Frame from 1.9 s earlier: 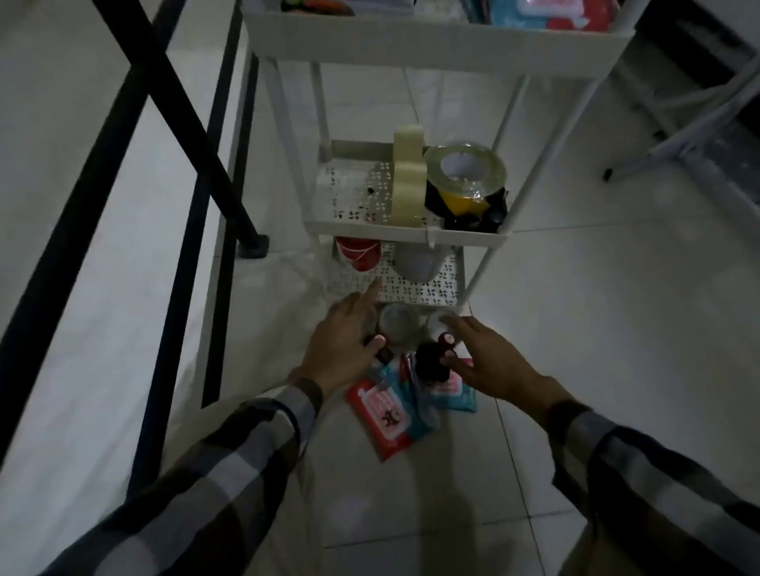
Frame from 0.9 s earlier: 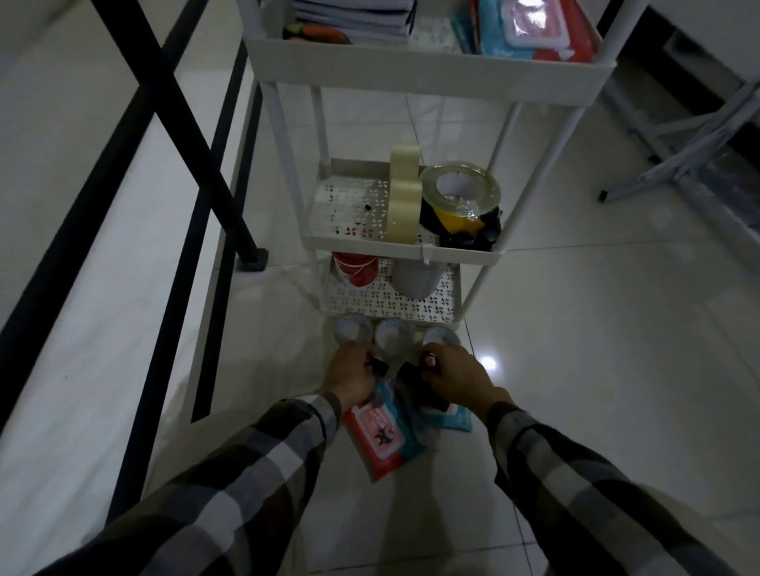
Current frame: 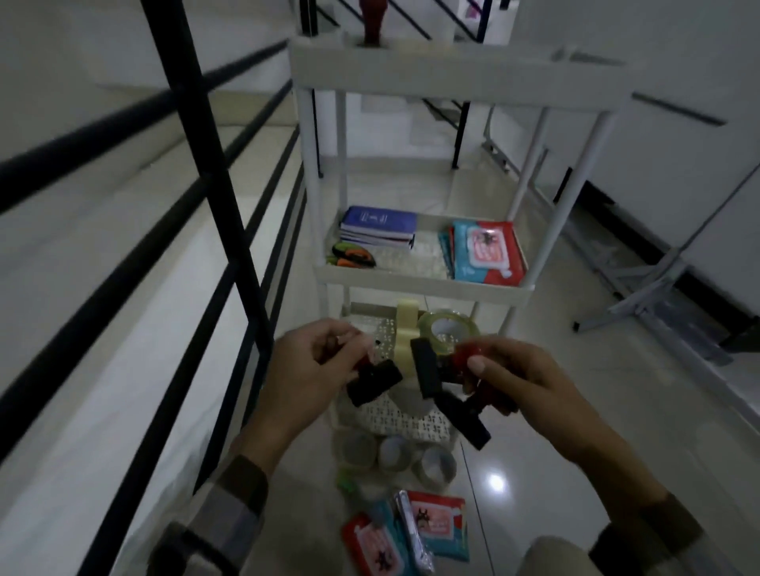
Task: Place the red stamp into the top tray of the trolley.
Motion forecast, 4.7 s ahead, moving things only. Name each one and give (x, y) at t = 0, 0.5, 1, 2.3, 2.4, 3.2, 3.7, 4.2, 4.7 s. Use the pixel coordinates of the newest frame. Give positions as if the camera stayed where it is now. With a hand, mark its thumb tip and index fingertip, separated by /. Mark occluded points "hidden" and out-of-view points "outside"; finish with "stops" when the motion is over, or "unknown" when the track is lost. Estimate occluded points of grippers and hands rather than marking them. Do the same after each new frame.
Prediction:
red-handled stamp: (370, 376) (325, 20) outside outside stops
pair of red-handled stamps: (452, 382) (491, 95) outside (370, 27) (370, 26) (349, 12) (346, 19) (349, 22) (349, 26)
left hand: (364, 337)/(365, 340) outside outside (304, 24)/(316, 2) (310, 26)/(322, 8) (299, 25)/outside (322, 33)/(334, 18) (331, 60)/(333, 44) (330, 60)/(327, 38)
right hand: (476, 359)/(457, 356) (534, 39)/(498, 30) outside (344, 12)/outside (343, 13)/outside (332, 27)/outside (342, 44)/outside (355, 55)/outside (363, 59)/outside

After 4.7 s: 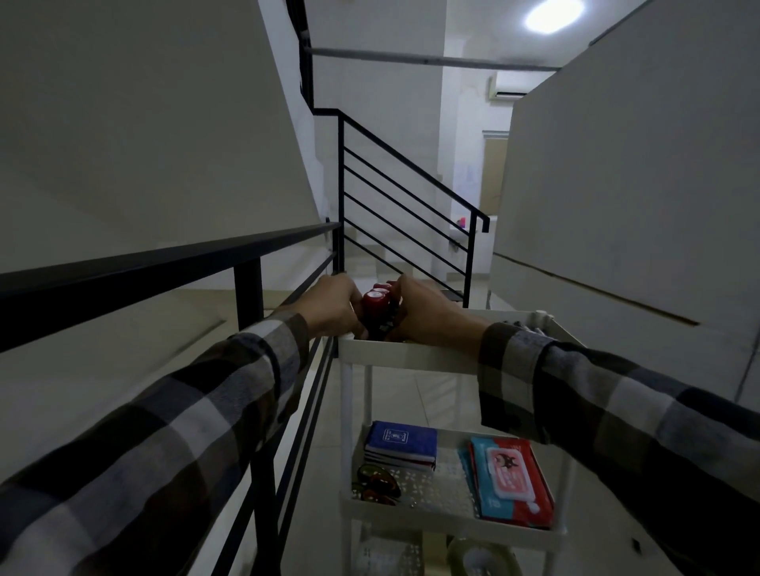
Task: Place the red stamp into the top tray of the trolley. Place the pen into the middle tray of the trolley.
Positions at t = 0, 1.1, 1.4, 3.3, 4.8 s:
left hand: (364, 333)/(362, 317) (412, 402)/(396, 354) (439, 538)/(441, 505) outside outside
right hand: (388, 332)/(392, 291) (437, 449)/(443, 400) (479, 573)/(474, 519) outside outside

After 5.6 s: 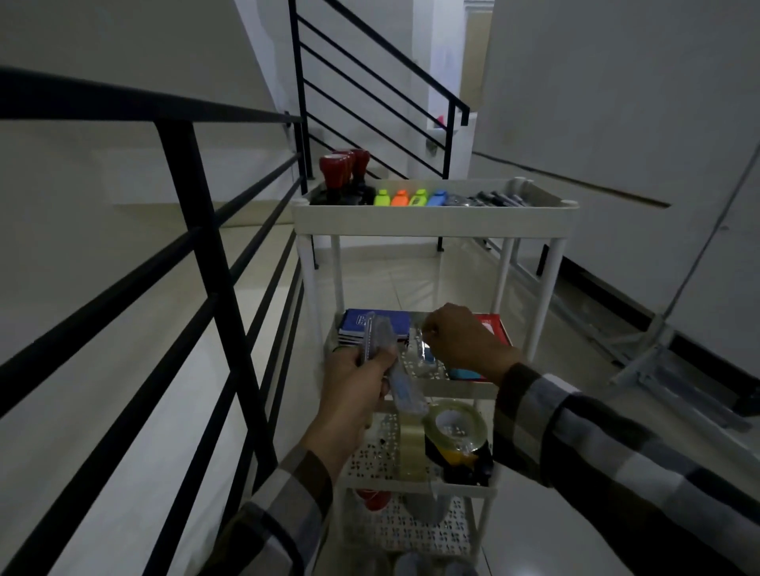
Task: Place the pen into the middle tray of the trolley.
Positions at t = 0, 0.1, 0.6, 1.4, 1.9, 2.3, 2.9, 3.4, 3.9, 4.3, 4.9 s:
clear packs of pens: (389, 359) (389, 354) (362, 338) (374, 325) (370, 324) (366, 323) (433, 341) (419, 348) stops
left hand: (391, 347)/(394, 356) (392, 343)/(396, 352) (375, 343)/(388, 349) (376, 327)/(392, 343) (373, 334)/(385, 345) (369, 317)/(387, 341) (410, 308)/(415, 345) (405, 362)/(417, 360) (404, 364)/(414, 366) (407, 360)/(415, 363) (408, 454)/(405, 417)
right hand: (422, 338)/(429, 343) (407, 335)/(406, 336) (418, 351)/(423, 331) (418, 360)/(412, 352) (406, 347)/(415, 329) (409, 335)/(408, 333) (442, 329)/(443, 324) (411, 362)/(421, 345) (430, 345)/(433, 337) (427, 356)/(429, 352) (458, 444)/(454, 419)

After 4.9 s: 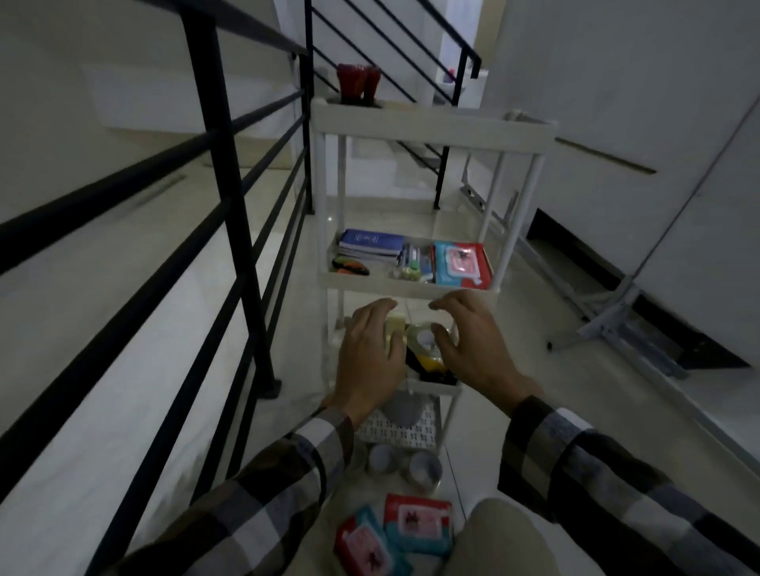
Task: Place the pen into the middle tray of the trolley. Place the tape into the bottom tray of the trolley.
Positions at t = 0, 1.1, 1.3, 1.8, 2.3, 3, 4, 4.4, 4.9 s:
clear tape roll: (351, 444) (351, 444) (351, 444) (352, 430) (352, 395) (349, 337) (347, 319) (340, 321) (357, 326)
clear tape roll: (382, 460) (382, 460) (382, 460) (388, 436) (404, 407) (406, 317) (382, 315) (374, 314) (398, 327)
clear tape roll: (424, 469) (424, 469) (424, 469) (426, 440) (452, 414) (447, 321) hidden hidden (416, 321)
left hand: (394, 331)/(394, 303) (374, 480)/(381, 451) (380, 479)/(380, 459) (366, 463)/(381, 444) (366, 433)/(381, 402) (365, 364)/(363, 332) (361, 343)/(356, 323) (361, 354)/(359, 341) (360, 343)/(350, 306)
right hand: (435, 328)/(434, 309) (393, 494)/(393, 463) (384, 501)/(386, 467) (390, 461)/(397, 457) (401, 442)/(413, 433) (403, 343)/(413, 336) (351, 323)/(364, 321) (374, 339)/(371, 317) (390, 341)/(404, 321)

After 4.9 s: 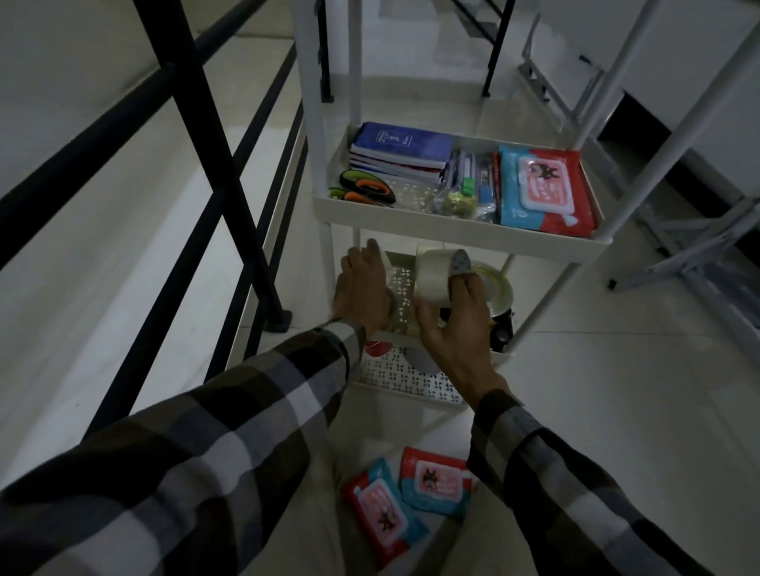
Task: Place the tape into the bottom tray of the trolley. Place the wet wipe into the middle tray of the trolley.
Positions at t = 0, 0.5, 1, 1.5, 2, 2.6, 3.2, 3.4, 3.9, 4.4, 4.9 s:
clear tape roll: (378, 261) (368, 252) (362, 259) stops
clear tape roll: (433, 276) (400, 245) (390, 268) (382, 289) (374, 308) stops
clear tape roll: (460, 270) hidden hidden hidden (395, 273) stops
red and teal wet wipe pack: (382, 512) (382, 512) (382, 512) (382, 512) (382, 512) (382, 512) (382, 512) (382, 512) (390, 526) (396, 480) (381, 448)
red and teal wet wipe pack: (436, 482) (436, 482) (436, 482) (436, 482) (436, 482) (436, 482) (436, 482) (429, 487) (427, 492) (415, 449) (442, 456)
left hand: (380, 290)/(368, 240) (392, 279)/(365, 261) (378, 297)/(375, 264) (386, 295)/(379, 260) (382, 420)/(388, 367) (399, 469)/(386, 408) (387, 526)/(391, 445) (383, 526)/(392, 454) (377, 532)/(375, 452) (393, 485)/(392, 463) (375, 437)/(379, 411)
right hand: (420, 298)/(442, 269) (387, 254)/(396, 251) (392, 284)/(411, 242) (389, 295)/(397, 270) (421, 447)/(426, 414) (427, 474)/(429, 428) (424, 507)/(433, 454) (428, 512)/(434, 466) (419, 513)/(441, 458) (410, 471)/(422, 459) (439, 466)/(439, 445)

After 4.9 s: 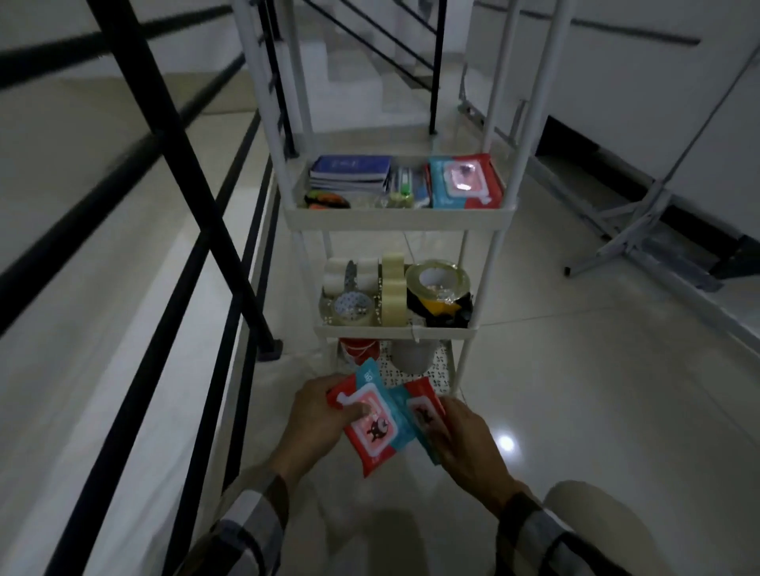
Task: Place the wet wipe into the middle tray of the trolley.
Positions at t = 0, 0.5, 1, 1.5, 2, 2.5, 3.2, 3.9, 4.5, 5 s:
red and teal wet wipe pack: (372, 418) (391, 300) (450, 175) (465, 178) (470, 168) (473, 163) (494, 151) hidden hidden hidden
red and teal wet wipe pack: (425, 414) (476, 284) (532, 225) (533, 263) (528, 244) (521, 228) (444, 142) (483, 158) (488, 148) (495, 130)
left hand: (365, 407)/(365, 386) (381, 276)/(370, 236) (450, 142)/(451, 104) (483, 199)/(472, 164) (485, 178)/(463, 150) (484, 184)/(476, 160) (409, 145)/(407, 130) (495, 186)/(485, 145) (502, 156)/(483, 127) outside
right hand: (423, 421)/(423, 409) (478, 297)/(483, 276) (510, 253)/(546, 211) (518, 276)/(539, 249) (511, 265)/(546, 223) (513, 239)/(538, 207) (495, 200)/(523, 168) (516, 237)/(533, 212) (510, 232)/(531, 205) outside

